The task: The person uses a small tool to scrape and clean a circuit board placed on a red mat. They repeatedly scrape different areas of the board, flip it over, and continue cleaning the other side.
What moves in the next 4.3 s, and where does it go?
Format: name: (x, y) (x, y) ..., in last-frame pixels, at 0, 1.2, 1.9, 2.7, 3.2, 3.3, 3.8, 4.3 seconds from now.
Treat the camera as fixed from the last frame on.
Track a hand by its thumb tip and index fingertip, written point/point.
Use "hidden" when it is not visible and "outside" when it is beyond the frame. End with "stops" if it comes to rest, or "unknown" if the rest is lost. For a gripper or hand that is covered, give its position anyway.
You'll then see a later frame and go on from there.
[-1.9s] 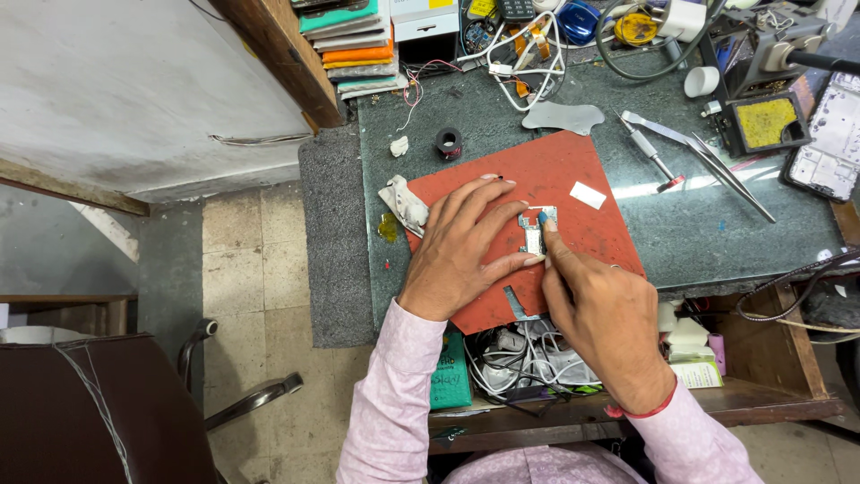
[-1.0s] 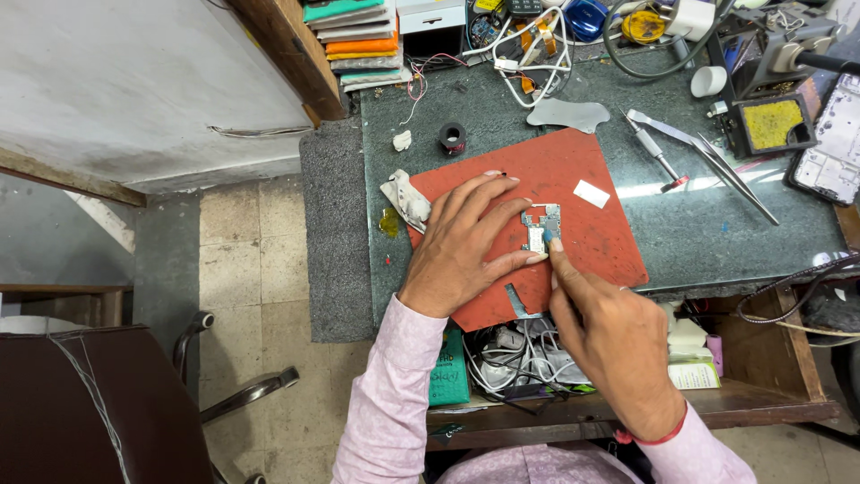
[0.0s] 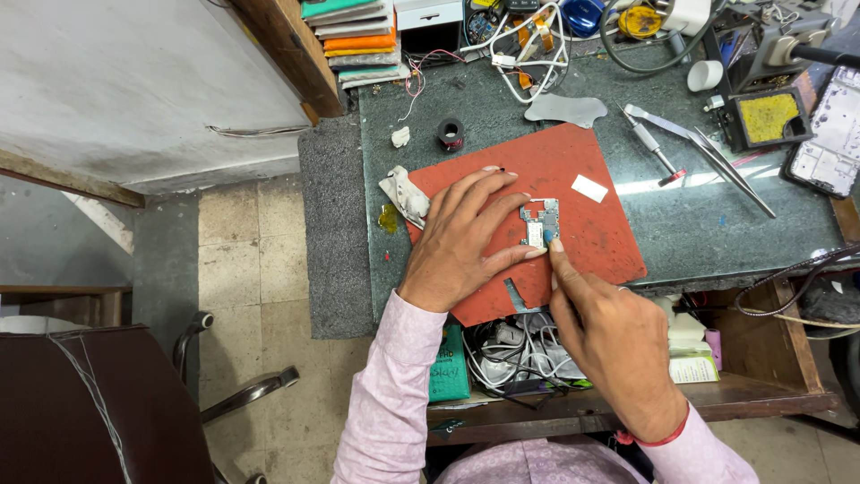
blue and green toothbrush: (550, 238) (553, 223) (550, 209) (552, 228) (550, 219) (551, 230) (548, 226) (546, 219)
right hand: (556, 290)/(553, 243) (556, 274)/(555, 227) (555, 255)/(551, 213) (555, 281)/(554, 231) (554, 270)/(553, 222) (556, 281)/(554, 234) (554, 281)/(553, 230) (552, 274)/(548, 228)

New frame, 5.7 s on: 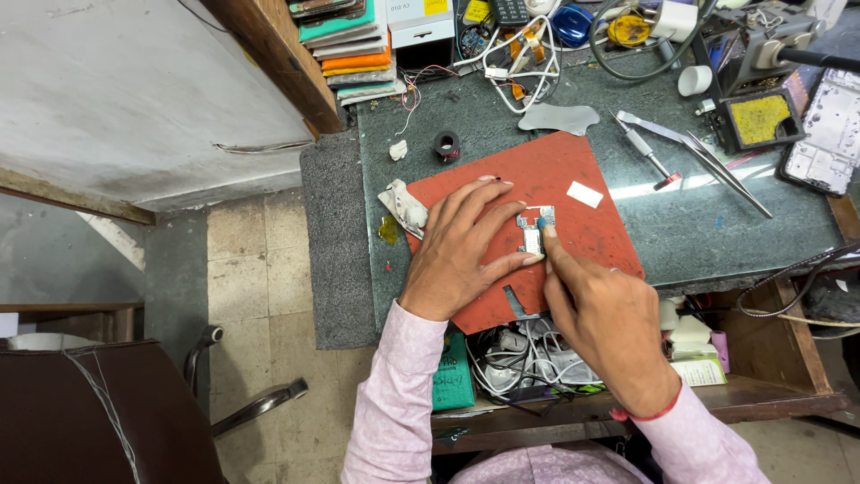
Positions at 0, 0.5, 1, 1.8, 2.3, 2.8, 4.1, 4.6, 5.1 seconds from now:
small phone circuit board: (535, 230) (533, 230) (537, 230) (535, 230) (537, 230) (536, 230) (542, 235) (556, 228) (557, 242)
blue and green toothbrush: (542, 225) (541, 229) (547, 231) (545, 240) (548, 240) (551, 239) (605, 262) (640, 238) (641, 243)
left hand: (533, 262)/(519, 204) (531, 264)/(518, 204) (534, 264)/(521, 204) (533, 264)/(520, 205) (534, 265)/(520, 204) (534, 265)/(521, 204) (535, 259)/(527, 210) (551, 271)/(537, 213) (560, 296)/(545, 225)
right hand: (552, 276)/(545, 230) (549, 280)/(544, 235) (556, 284)/(549, 237) (552, 293)/(549, 242) (556, 292)/(551, 242) (561, 290)/(555, 244) (609, 289)/(611, 244) (646, 257)/(643, 226) (645, 259)/(649, 233)

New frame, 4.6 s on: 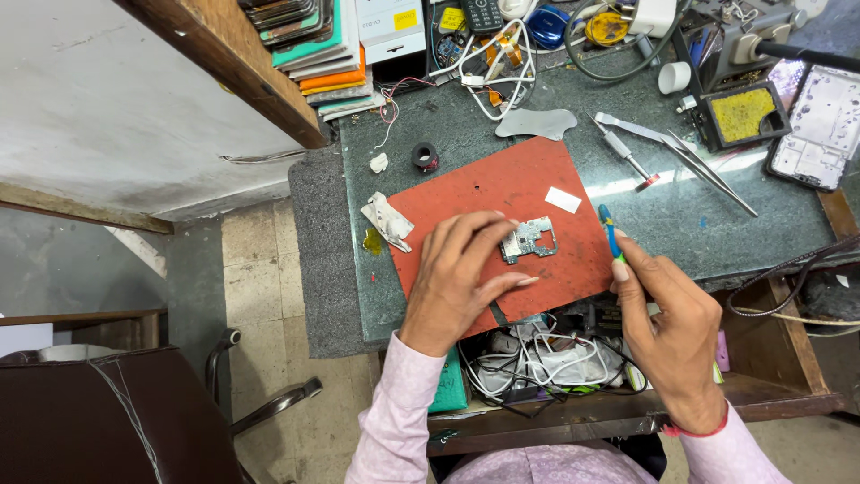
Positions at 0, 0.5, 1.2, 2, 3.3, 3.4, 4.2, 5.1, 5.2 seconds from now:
small phone circuit board: (528, 239) (531, 252) (510, 260) (504, 253) (512, 245) stops
blue and green toothbrush: (614, 246) (617, 250) (589, 275) (581, 263) (534, 234) (530, 239) (550, 233) stops
left hand: (527, 282)/(508, 225) (536, 307)/(518, 236) (512, 292)/(523, 216) (492, 267)/(488, 264) (514, 283)/(502, 208) (517, 285)/(505, 209) (518, 287)/(504, 216) (515, 286)/(503, 221) (515, 286)/(503, 222)
right hand: (621, 265)/(617, 234) (621, 267)/(624, 240) (602, 278)/(598, 262) (597, 274)/(593, 256) (592, 238)/(553, 227) (581, 244)/(540, 236) (577, 244)/(538, 235) (582, 241)/(542, 231) (577, 247)/(537, 241)

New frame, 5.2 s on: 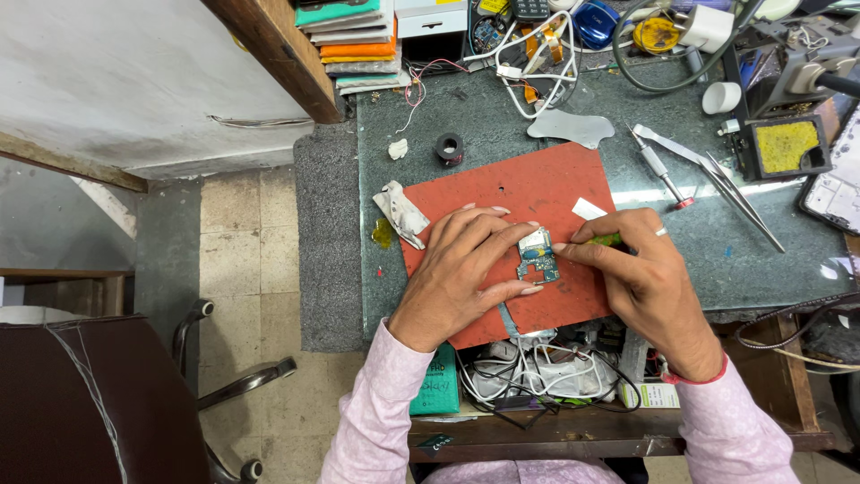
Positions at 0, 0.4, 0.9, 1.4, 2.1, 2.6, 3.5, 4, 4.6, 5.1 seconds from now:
blue and green toothbrush: (572, 246) (575, 246) (575, 246) (574, 249) (574, 246) (568, 243) (540, 251) hidden hidden hidden
right hand: (603, 261)/(564, 251) (607, 261)/(568, 249) (613, 257)/(576, 246) (602, 263)/(565, 253) (603, 262)/(564, 246) (607, 265)/(553, 239) (564, 255)/(553, 246) (582, 257)/(548, 247) stops

